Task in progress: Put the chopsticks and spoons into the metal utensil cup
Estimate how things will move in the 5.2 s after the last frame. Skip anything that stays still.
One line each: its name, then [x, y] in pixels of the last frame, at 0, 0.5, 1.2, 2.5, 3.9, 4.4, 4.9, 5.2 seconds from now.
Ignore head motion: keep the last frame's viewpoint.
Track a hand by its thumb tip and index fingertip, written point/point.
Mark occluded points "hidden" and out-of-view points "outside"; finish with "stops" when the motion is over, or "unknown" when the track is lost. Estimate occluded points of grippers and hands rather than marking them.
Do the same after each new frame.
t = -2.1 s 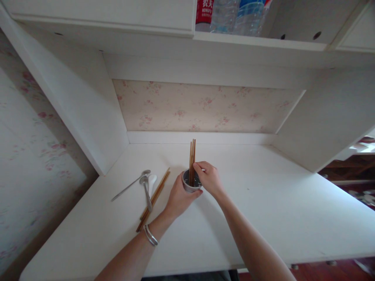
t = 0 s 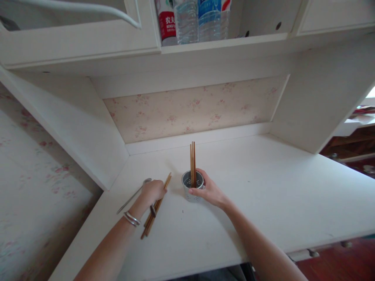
wooden chopstick: hidden [162, 197] [165, 149] [189, 163] hidden hidden hidden hidden
wooden chopstick: hidden [164, 196] [164, 196] [164, 196] [164, 196] [163, 193] [165, 153] [201, 149]
right hand: [190, 191]/[194, 170] [191, 190]/[195, 169] [190, 190]/[194, 170] [190, 191]/[194, 169] [161, 201]/[159, 199] [153, 190]/[152, 188] [162, 159]/[163, 148] [197, 147]/[195, 148]

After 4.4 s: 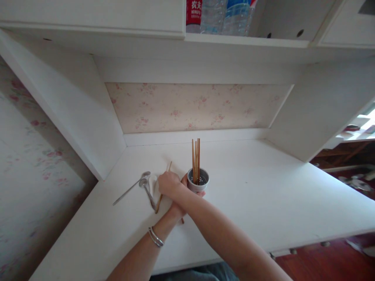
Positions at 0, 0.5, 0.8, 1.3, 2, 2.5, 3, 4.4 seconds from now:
wooden chopstick: [164, 187] [173, 147] [208, 146] [199, 160] [203, 162] [203, 162] [203, 162] hidden
wooden chopstick: [177, 196] [177, 196] [177, 196] [177, 196] [177, 196] [177, 195] hidden [191, 162]
left hand: [204, 192]/[198, 177] [202, 193]/[197, 179] [205, 194]/[196, 174] [205, 194]/[195, 173] [204, 196]/[198, 173] [178, 184]/[175, 183] unknown
right hand: [155, 183]/[155, 181] [173, 153]/[174, 142] [208, 143]/[204, 145] [201, 160]/[197, 163] [203, 179]/[203, 163] [201, 191]/[204, 163] [195, 194]/[198, 170] [198, 192]/[194, 171]

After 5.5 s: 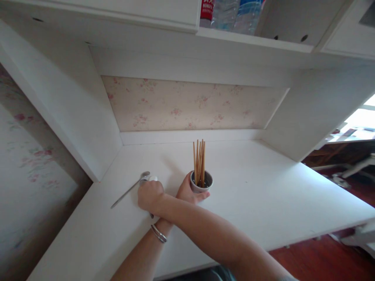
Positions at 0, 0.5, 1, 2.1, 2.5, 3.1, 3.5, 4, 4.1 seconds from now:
short metal spoon: [147, 197] [166, 185] [193, 167] [210, 170] stops
long thin metal spoon: [131, 189] [131, 189] [131, 189] [131, 189] [131, 189] [132, 179] [165, 153] [192, 164] [193, 168]
right hand: [141, 198]/[144, 196] [144, 197]/[145, 198] [193, 169]/[190, 176] [203, 191]/[205, 172] stops

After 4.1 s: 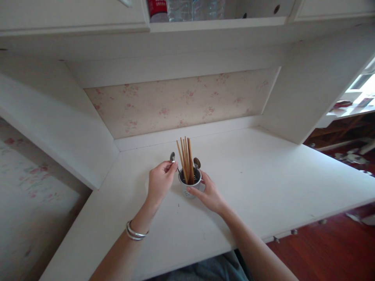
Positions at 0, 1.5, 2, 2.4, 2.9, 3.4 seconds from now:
white ceramic spoon: hidden [144, 199] [149, 184] [154, 166] [186, 170] [185, 178]
left hand: [176, 163]/[177, 166] [194, 191]/[188, 175] [194, 192]/[187, 175] unknown
right hand: [189, 189]/[193, 170] [135, 193]/[144, 188] unknown

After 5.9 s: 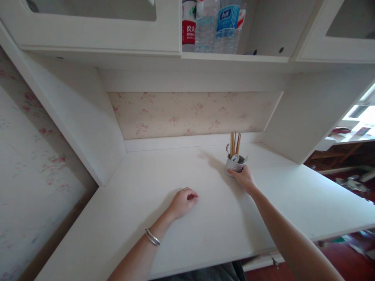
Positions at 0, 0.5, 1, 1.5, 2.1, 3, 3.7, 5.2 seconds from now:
left hand: [197, 198]/[199, 198] [197, 198]/[199, 198] [192, 192]/[195, 187] [191, 195]/[197, 194] [189, 198]/[197, 192] stops
right hand: [229, 170]/[236, 165] [229, 170]/[240, 163] [191, 184]/[191, 193] [184, 187]/[183, 199] stops

